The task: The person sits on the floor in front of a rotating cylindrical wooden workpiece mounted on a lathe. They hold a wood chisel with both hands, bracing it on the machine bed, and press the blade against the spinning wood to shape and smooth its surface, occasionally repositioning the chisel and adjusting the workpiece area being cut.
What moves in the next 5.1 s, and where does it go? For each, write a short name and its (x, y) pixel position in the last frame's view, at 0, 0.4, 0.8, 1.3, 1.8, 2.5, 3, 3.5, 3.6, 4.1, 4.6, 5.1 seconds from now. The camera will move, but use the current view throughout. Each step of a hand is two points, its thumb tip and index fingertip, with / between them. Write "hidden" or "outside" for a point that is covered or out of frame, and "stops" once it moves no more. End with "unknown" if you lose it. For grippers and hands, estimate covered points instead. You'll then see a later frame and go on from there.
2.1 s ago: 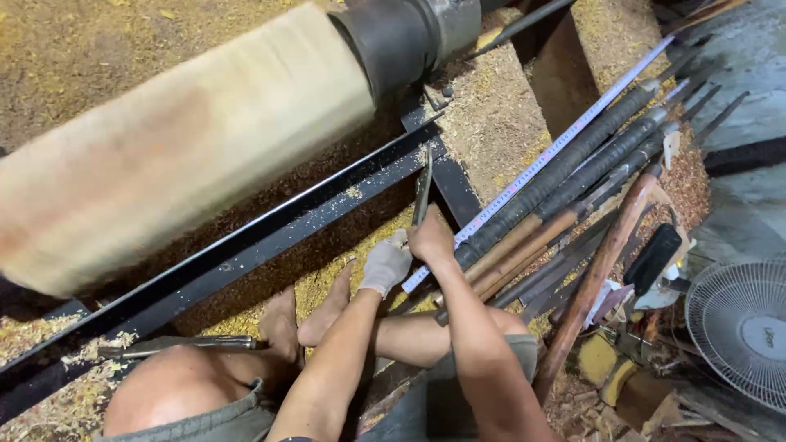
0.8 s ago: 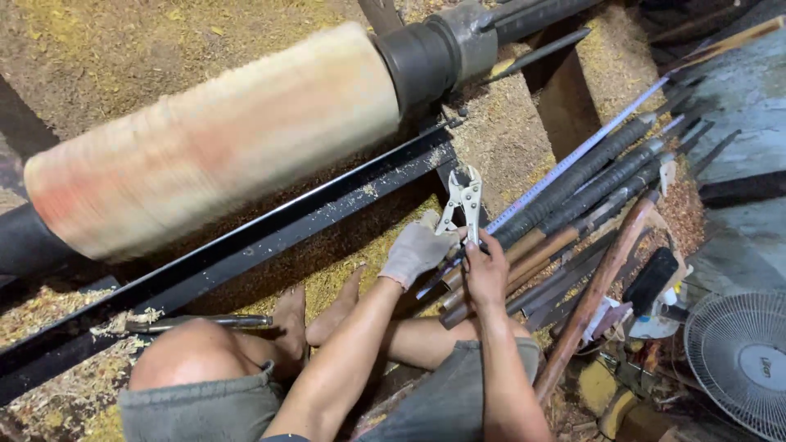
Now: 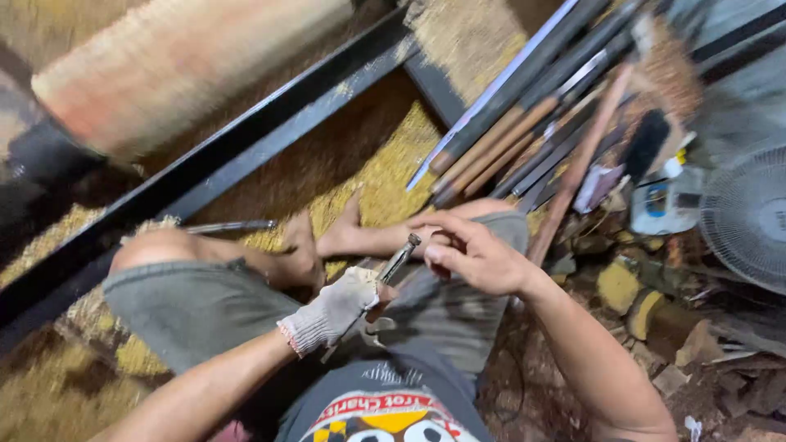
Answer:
metal locking pliers: (383, 280) (384, 313) (386, 328) (389, 328) (389, 329) (410, 326) (403, 338) (407, 330) (402, 333) (398, 365) (402, 345) (404, 349)
left hand: (392, 295)/(379, 311) (389, 334)/(385, 342) (385, 364)/(387, 357) (391, 359)/(385, 355) (393, 351)/(394, 351) (413, 349)/(413, 358) (402, 365)/(398, 366) (397, 357)/(396, 360) (399, 360)/(400, 360) (388, 390)/(398, 365) (391, 370)/(411, 355) (395, 380)/(392, 377)
right hand: (431, 249)/(414, 245) (413, 286)/(406, 272) (409, 302)/(421, 293) (413, 307)/(418, 293) (407, 306)/(413, 290) (431, 306)/(438, 292) (429, 323)/(450, 317) (452, 280)/(439, 268) (430, 307)/(424, 283) (434, 367)/(446, 345) (468, 347)/(469, 327) (429, 354)/(424, 315)

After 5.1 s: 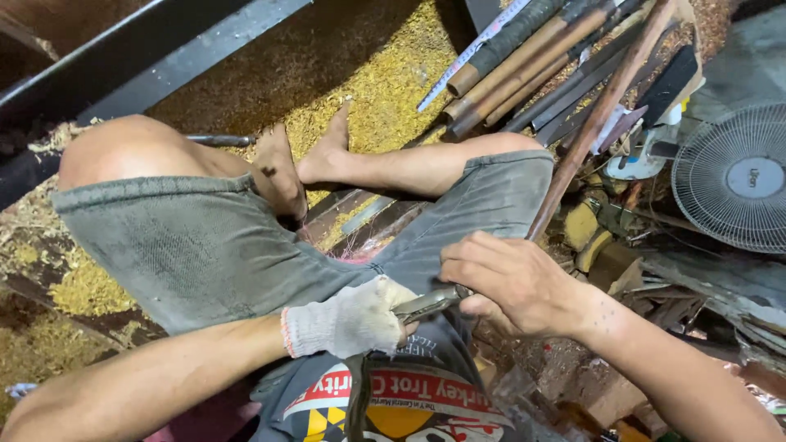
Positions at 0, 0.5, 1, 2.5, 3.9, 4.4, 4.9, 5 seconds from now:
metal locking pliers: (418, 308) (410, 294) (410, 294) (479, 107) (403, 31) (404, 37) (415, 45) (412, 46)
long wooden-handled chisel with white guard: (597, 120) (597, 120) (597, 120) (597, 120) (597, 120) (597, 120) (547, 185) (551, 190)
left hand: (400, 339)/(396, 336) (412, 321)/(418, 302) (403, 325)/(419, 310) (456, 140)/(454, 95) (403, 70)/(397, 68) (411, 68)/(385, 57) (411, 93)/(386, 68) (408, 96)/(383, 69)
right hand: (458, 315)/(450, 273) (457, 268)/(483, 286) (452, 288)/(449, 261) (437, 194)/(422, 179) (368, 85)/(369, 77) (414, 116)/(462, 78) (504, 212)/(503, 212) (502, 223)/(501, 224)

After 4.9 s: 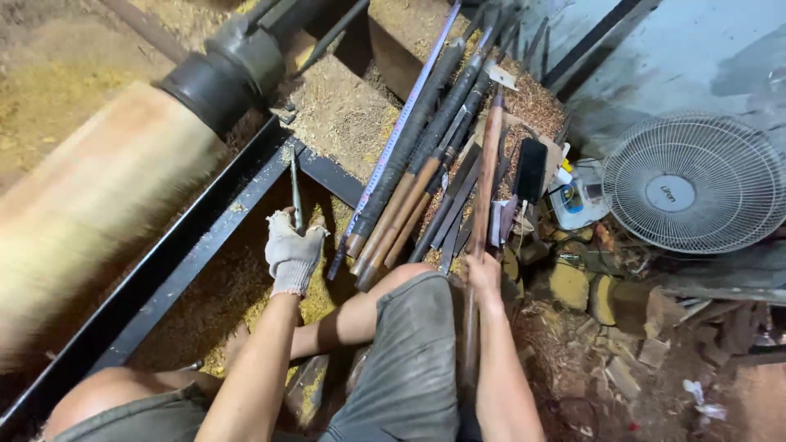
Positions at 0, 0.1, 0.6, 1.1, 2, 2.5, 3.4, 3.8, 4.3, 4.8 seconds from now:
metal locking pliers: (295, 190) (292, 193) (260, 202) stops
long wooden-handled chisel with white guard: (481, 221) (486, 224) (467, 273) (414, 309) (353, 340) (337, 331) (295, 298) (286, 298) (280, 295) (275, 298)
left hand: (320, 218)/(291, 210) (317, 222)/(288, 213) (469, 207)/(463, 114) (287, 175)/(306, 173) (210, 262)/(221, 227) (195, 270)/(209, 232) (218, 219)/(228, 214) (206, 221)/(216, 214) (199, 218)/(211, 211) (190, 218)/(204, 215)
right hand: (467, 257)/(466, 258) (470, 269)/(470, 270) (466, 378)/(474, 368) (460, 387)/(462, 372) (460, 379)/(453, 359) (447, 367)/(441, 357) (342, 339)/(348, 303) (329, 327)/(325, 299) (328, 322)/(314, 302) (323, 324)/(312, 299)

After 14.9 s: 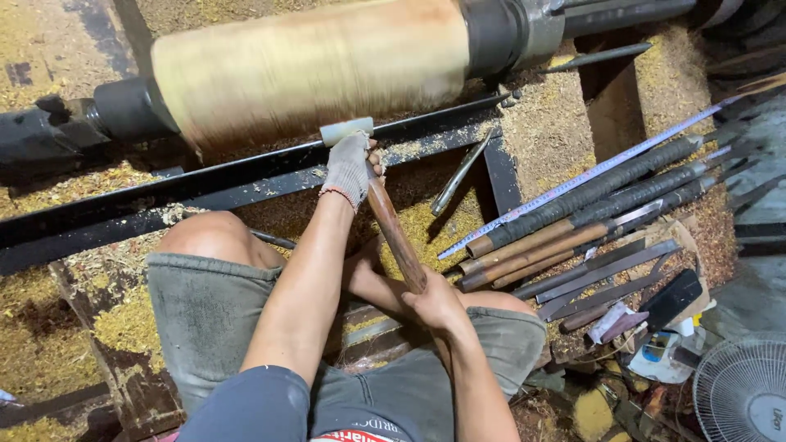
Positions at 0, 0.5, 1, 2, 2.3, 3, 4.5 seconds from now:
long wooden-handled chisel with white guard: (403, 252) (402, 251) (402, 251) (422, 248) stops
left hand: (364, 134)/(372, 143) (362, 136)/(371, 142) (360, 136)/(369, 142) (393, 130)/(400, 137) (395, 130)/(403, 137) stops
right hand: (405, 296)/(410, 271) (405, 295)/(409, 269) (404, 296)/(409, 266) (420, 292)/(426, 265) stops

